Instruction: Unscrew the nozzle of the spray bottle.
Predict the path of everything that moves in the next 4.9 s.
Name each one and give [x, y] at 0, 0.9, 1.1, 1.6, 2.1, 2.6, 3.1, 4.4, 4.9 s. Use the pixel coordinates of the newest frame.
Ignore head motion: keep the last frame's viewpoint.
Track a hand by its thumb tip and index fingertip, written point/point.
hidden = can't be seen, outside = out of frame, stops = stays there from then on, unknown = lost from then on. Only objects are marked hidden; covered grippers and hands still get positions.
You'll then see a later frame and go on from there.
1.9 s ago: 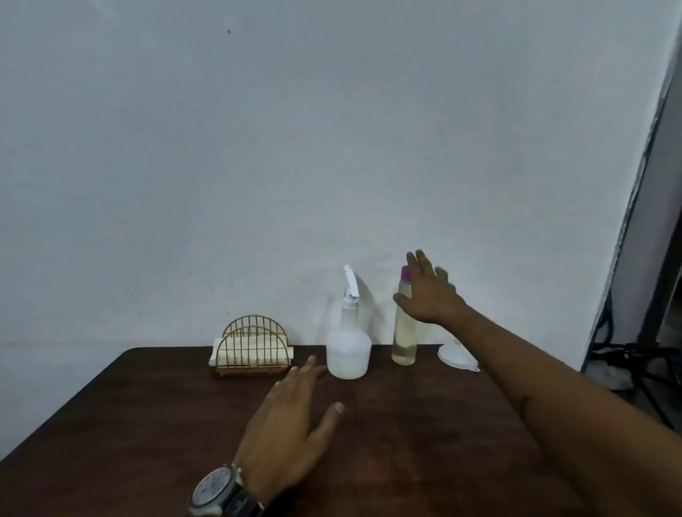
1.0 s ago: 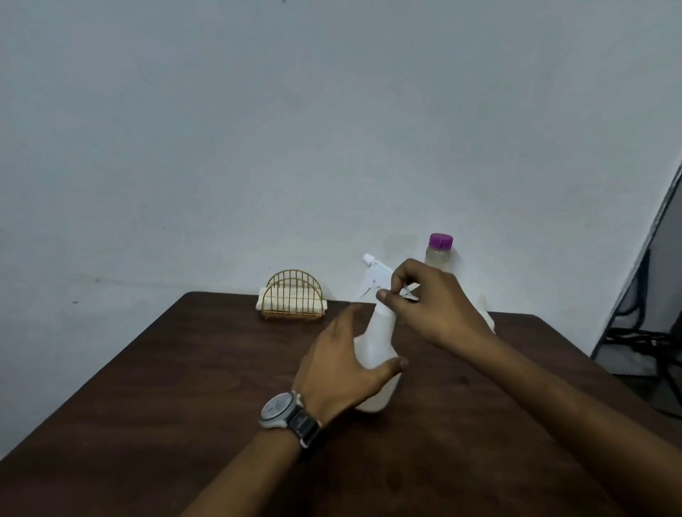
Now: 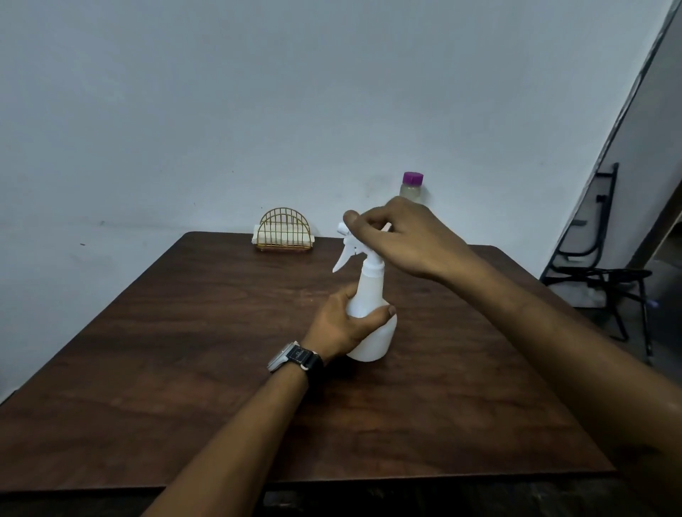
white trigger spray nozzle with tube: [359, 245] [382, 249] [373, 250] [377, 239] [373, 254] [372, 269] [383, 251] [425, 248] [479, 241]
left hand: [391, 306]/[380, 299] [392, 306]/[380, 298] [391, 304]/[378, 296] [393, 304]/[380, 296] [388, 302]/[375, 293] [386, 274]/[382, 251] [386, 276]/[377, 254] [383, 295]/[369, 268] [383, 297]/[367, 269]
right hand: [348, 211]/[350, 245] [358, 205]/[402, 226] [377, 227]/[394, 236] [390, 238]/[390, 232] [390, 233]/[366, 249] [369, 240]/[367, 253] [387, 253]/[379, 240] [418, 259]/[429, 266] [451, 249]/[460, 240]

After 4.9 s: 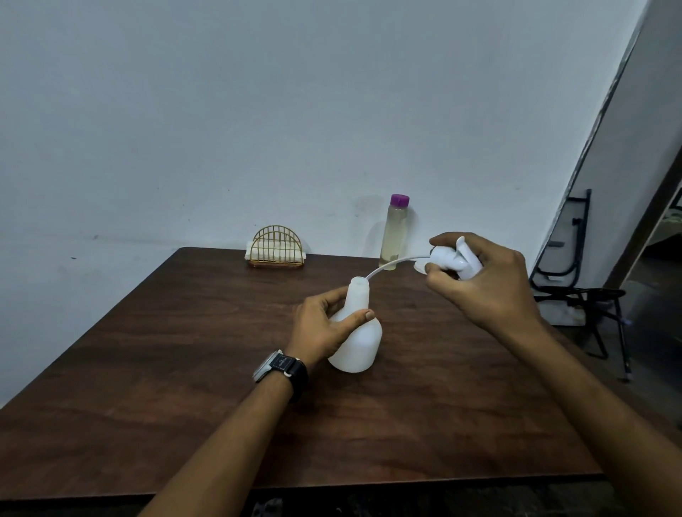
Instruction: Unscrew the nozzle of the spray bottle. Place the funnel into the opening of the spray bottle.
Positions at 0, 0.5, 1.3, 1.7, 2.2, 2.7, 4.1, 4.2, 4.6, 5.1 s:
white plastic spray bottle body: [358, 338] [358, 339] [356, 340] [357, 340] [355, 339] [356, 339] [351, 337] [349, 336] [345, 332] [353, 319]
white trigger spray nozzle with tube: [458, 260] [483, 259] [516, 271] [530, 266] [534, 282] [531, 307] [497, 365] [492, 373] [483, 371] [485, 368]
left hand: [371, 311]/[357, 285] [371, 310]/[357, 285] [369, 309]/[351, 282] [369, 309]/[349, 281] [369, 309]/[349, 282] [368, 309]/[348, 282] [365, 308]/[345, 281] [363, 306]/[343, 280] [357, 305]/[340, 278] [363, 291]/[349, 269]
right hand: [433, 267]/[440, 259] [455, 267]/[467, 265] [487, 269]/[492, 263] [501, 261]/[507, 249] [506, 261]/[523, 261] [500, 261]/[509, 267] [473, 327]/[490, 332] [468, 330]/[489, 333] [458, 318]/[470, 342] [430, 264]/[436, 274]

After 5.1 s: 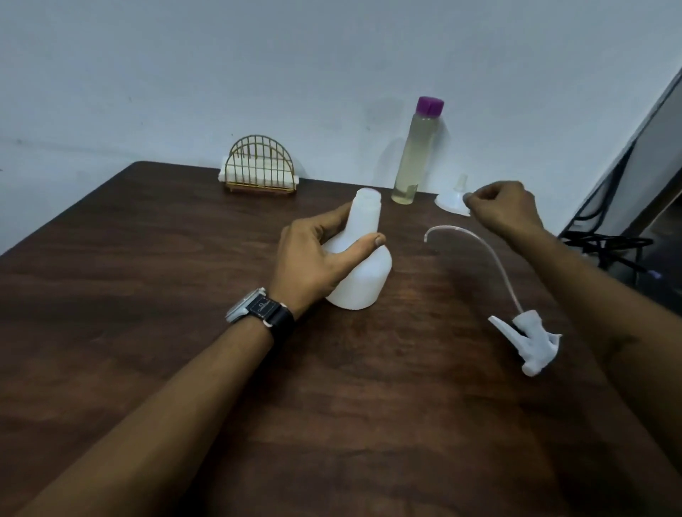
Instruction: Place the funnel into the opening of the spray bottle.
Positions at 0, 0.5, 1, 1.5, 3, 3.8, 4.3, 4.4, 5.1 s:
white plastic spray bottle body: [360, 271] [361, 255] [362, 257] [362, 303] [358, 327] [358, 328] [352, 312] [350, 303] [350, 293]
white plastic funnel: [453, 200] [447, 197] [444, 209] [495, 179] [407, 165] [388, 181] [384, 188] stops
left hand: [379, 232]/[359, 197] [377, 224]/[362, 190] [380, 223]/[364, 189] [383, 265]/[361, 220] [384, 283]/[366, 237] [384, 281]/[368, 236] [376, 273]/[356, 227] [372, 268]/[357, 224] [370, 280]/[360, 239]
right hand: [470, 198]/[474, 211] [435, 198]/[444, 181] [433, 218]/[439, 211] [494, 151]/[485, 148] [449, 134]/[358, 191] [425, 142]/[366, 209] [469, 169]/[415, 226] [463, 175]/[424, 219] [411, 127]/[436, 88]

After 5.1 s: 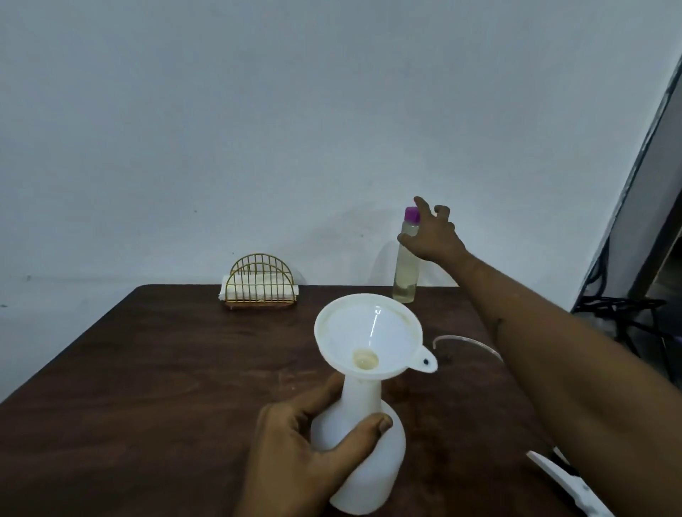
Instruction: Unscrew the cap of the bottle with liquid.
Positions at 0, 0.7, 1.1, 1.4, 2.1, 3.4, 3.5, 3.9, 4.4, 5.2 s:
white plastic spray bottle body: [362, 449] [362, 457] [360, 480] outside stops
clear bottle of yellowish liquid: [407, 265] [398, 272] [638, 293] hidden hidden hidden hidden hidden hidden hidden
purple bottle cap: [411, 215] [420, 222] [545, 107] outside [411, 309] hidden hidden hidden hidden hidden
left hand: [383, 435]/[367, 379] [380, 415]/[367, 367] [413, 467]/[321, 331] outside/[340, 260] [479, 515]/[420, 466] outside/[366, 494] outside outside outside/[426, 506] outside
right hand: [401, 237]/[418, 202] [396, 249]/[422, 213] [488, 163]/[526, 84] [641, 156]/outside unknown

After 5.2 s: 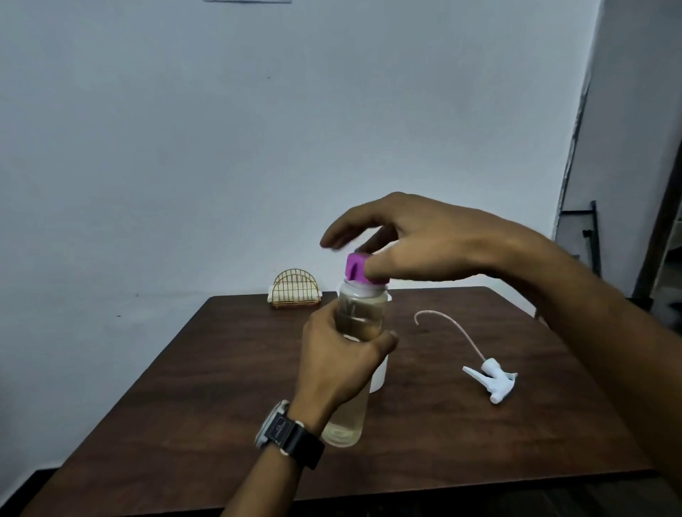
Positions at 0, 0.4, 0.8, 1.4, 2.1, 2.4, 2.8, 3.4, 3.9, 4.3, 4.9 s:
purple bottle cap: [361, 268] [356, 272] [350, 273] [353, 272] [355, 268] [354, 268] [352, 272] [352, 272] [345, 270] [352, 275] [352, 273]
right hand: [351, 266]/[319, 249] [348, 266]/[324, 263] [349, 261]/[318, 254] [329, 249]/[332, 258] [363, 261]/[329, 254] [321, 235]/[336, 250] [323, 244]/[328, 245] [335, 254]/[328, 255] [343, 269]/[324, 257] [336, 263]/[328, 259] [343, 268]/[316, 255]

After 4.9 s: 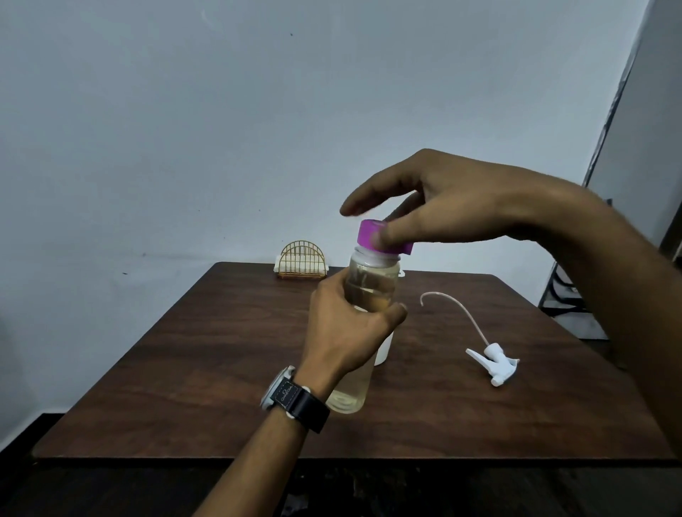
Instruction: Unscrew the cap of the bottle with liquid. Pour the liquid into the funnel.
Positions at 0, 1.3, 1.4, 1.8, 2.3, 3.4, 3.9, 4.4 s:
white plastic funnel: [402, 273] [402, 273] [402, 273] [402, 273] [386, 263] [393, 254] [401, 255] [404, 256]
clear bottle of yellowish liquid: [361, 332] [347, 325] [346, 326] [332, 322] [306, 301] [309, 285] [307, 284] [305, 281]
purple bottle cap: [380, 237] [443, 352] [439, 363] [435, 374] stops
left hand: [397, 306]/[380, 299] [386, 309]/[370, 304] [384, 311]/[369, 304] [369, 308]/[354, 302] [341, 288]/[327, 282] [337, 288]/[331, 277] [334, 292]/[329, 279] [327, 289]/[321, 278]
right hand: [370, 233]/[341, 218] [436, 373]/[444, 341] [432, 383]/[443, 354] [419, 367]/[448, 324] [351, 277]/[396, 238] [357, 274]/[386, 252] stops

